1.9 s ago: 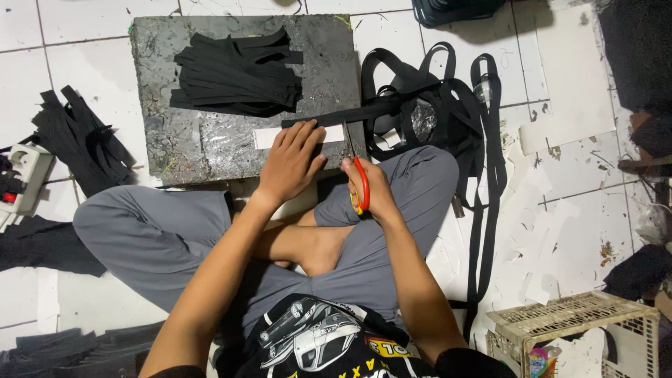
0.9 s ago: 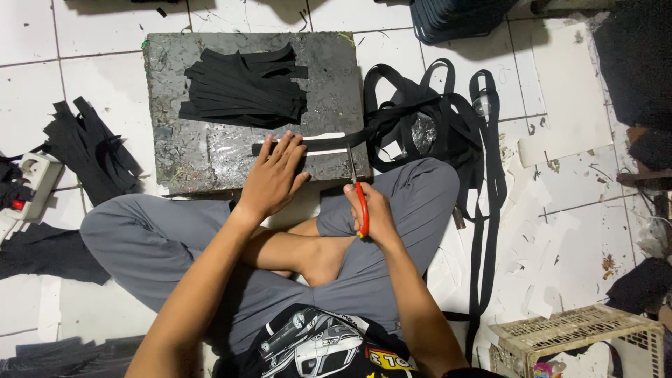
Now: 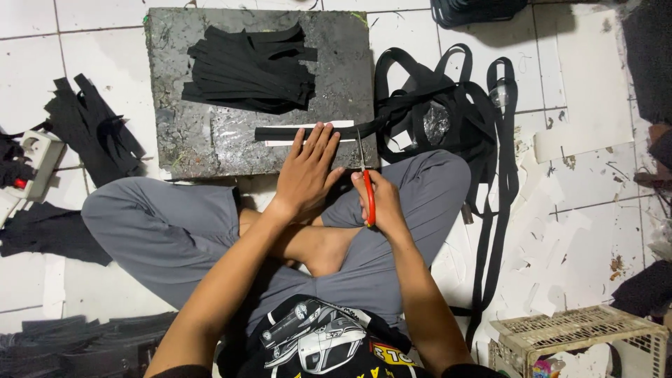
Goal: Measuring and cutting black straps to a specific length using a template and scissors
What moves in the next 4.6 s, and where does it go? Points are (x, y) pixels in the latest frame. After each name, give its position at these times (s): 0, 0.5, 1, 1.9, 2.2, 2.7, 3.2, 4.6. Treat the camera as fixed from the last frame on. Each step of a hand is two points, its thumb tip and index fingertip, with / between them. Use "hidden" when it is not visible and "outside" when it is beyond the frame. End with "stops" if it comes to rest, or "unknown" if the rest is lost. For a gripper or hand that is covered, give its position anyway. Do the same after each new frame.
red and yellow scissors: (366, 183) (370, 180) (364, 181) (365, 181) (364, 179) (339, 187) (300, 181) (375, 185)
long black strap: (428, 105) (426, 106) (425, 107) (425, 107) (426, 106) (420, 106) (411, 105) (425, 106)
short black strap piece: hidden hidden hidden hidden hidden hidden (235, 143) (261, 75)
left hand: (344, 170)/(338, 133) (345, 168)/(338, 131) (346, 168)/(342, 132) (345, 167)/(339, 131) (345, 168)/(339, 132) (316, 137)/(312, 117) (279, 134)/(276, 141) (297, 81)/(292, 60)
right hand: (355, 175)/(356, 182) (359, 173)/(358, 182) (353, 176)/(354, 184) (353, 176)/(353, 182) (355, 174)/(355, 181) (330, 183)/(328, 183) (289, 176)/(288, 182) (365, 176)/(360, 190)

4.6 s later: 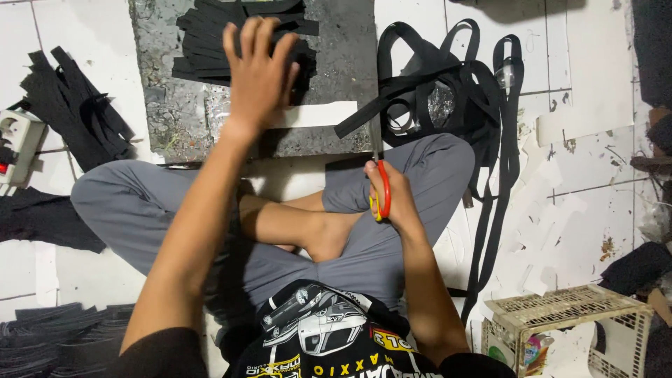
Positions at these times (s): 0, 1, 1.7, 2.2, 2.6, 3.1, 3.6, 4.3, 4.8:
red and yellow scissors: (379, 173) (354, 176) (373, 172) (361, 174) (370, 172) (374, 173) (369, 172) (312, 178) (297, 167)
short black strap piece: hidden hidden hidden hidden hidden hidden hidden (249, 129) (233, 127)
left hand: (296, 58)/(291, 35) (330, 135)/(324, 109) (294, 120)/(298, 110) (353, 154)/(346, 116) (352, 154)/(347, 115) (352, 153)/(345, 115) (351, 153)/(345, 115) (297, 114)/(290, 115) (284, 119)/(280, 123)
right hand: (369, 164)/(363, 177) (347, 168)/(337, 169) (362, 165)/(356, 169) (354, 166)/(348, 174) (360, 166)/(355, 172) (363, 166)/(360, 172) (357, 166)/(357, 174) (306, 175)/(304, 175) (297, 163)/(297, 171)

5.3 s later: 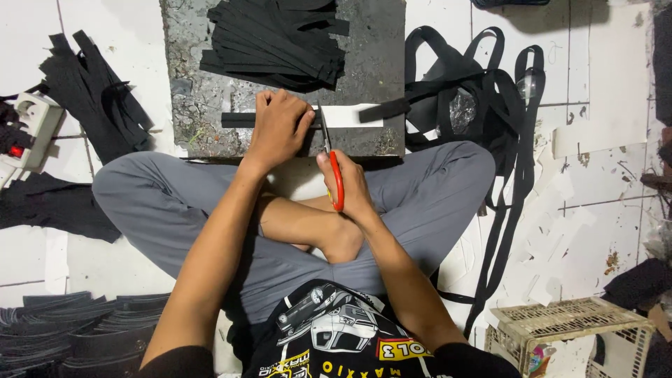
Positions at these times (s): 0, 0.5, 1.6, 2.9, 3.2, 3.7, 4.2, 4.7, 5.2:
red and yellow scissors: (332, 163) (411, 176) (392, 53) stops
long black strap: (462, 94) (462, 94) (477, 93) (344, 149) (329, 134) (338, 133) (328, 117) (311, 135) (341, 142)
short black strap piece: (270, 121) (268, 64) (273, 68) (273, 68) (273, 68) (273, 68) hidden hidden hidden
left hand: (313, 112)/(308, 116) (326, 67)/(321, 58) (355, 97)/(353, 76) (321, 141)/(309, 153) (276, 121)/(269, 125) (331, 130)/(340, 127) (270, 93)/(261, 84) (239, 92)/(229, 121) (356, 151)/(353, 137)
right hand: (325, 156)/(325, 170) (394, 169)/(385, 172) (413, 69)/(412, 68) (373, 147)/(368, 149) (376, 141)/(379, 139) (334, 131)/(338, 134) (384, 116)/(391, 131) (385, 131)/(398, 154) (347, 139)/(349, 153)

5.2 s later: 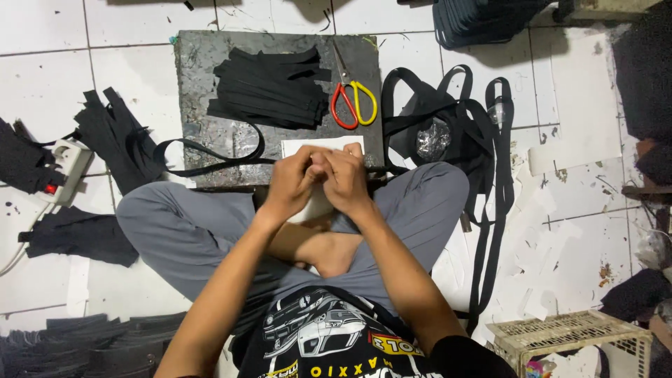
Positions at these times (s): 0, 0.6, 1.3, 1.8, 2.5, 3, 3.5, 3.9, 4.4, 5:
long black strap: (315, 164) (294, 153) (301, 157) (307, 168) (305, 174) (307, 178) (315, 192) (281, 173) (296, 187) (299, 211)
left hand: (323, 168)/(324, 158) (314, 155)/(324, 142) (284, 149)/(299, 153) (266, 162)/(270, 160) (289, 167)/(292, 176) (316, 160)/(327, 173) (297, 202)/(305, 193) (205, 174)/(207, 155) (335, 181)/(334, 197) (253, 279)/(240, 288)
right hand: (315, 158)/(321, 172) (310, 152)/(323, 168) (314, 169)/(329, 193) (350, 162)/(342, 152) (323, 163)/(330, 176) (321, 185)/(334, 203) (343, 183)/(343, 161) (351, 162)/(363, 185) (295, 230)/(301, 225) (321, 164)/(340, 130)

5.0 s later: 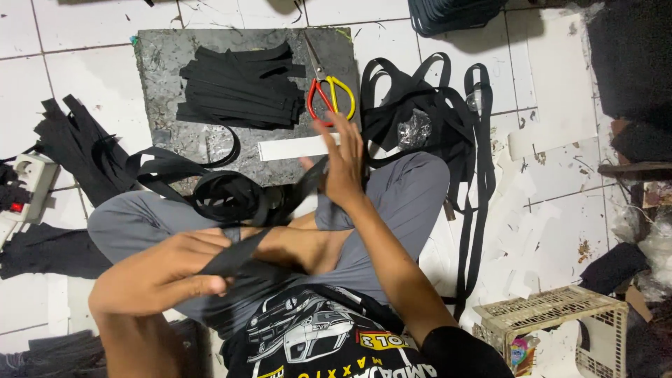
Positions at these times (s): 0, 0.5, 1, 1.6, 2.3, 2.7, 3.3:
long black strap: (275, 210) (271, 182) (279, 152) (271, 144) (274, 148) (223, 173) (227, 174)
left hand: (227, 288)/(215, 297) (287, 163)/(292, 154) (199, 154)/(197, 132) (150, 140)/(151, 142) (171, 140)/(175, 143) (306, 167)/(311, 144) (305, 171)/(303, 147)
right hand: (299, 157)/(316, 121) (283, 167)/(274, 149) (362, 147)/(363, 145) (380, 139)/(376, 133) (385, 138)/(378, 130) (301, 156)/(301, 126) (297, 160)/(293, 147)

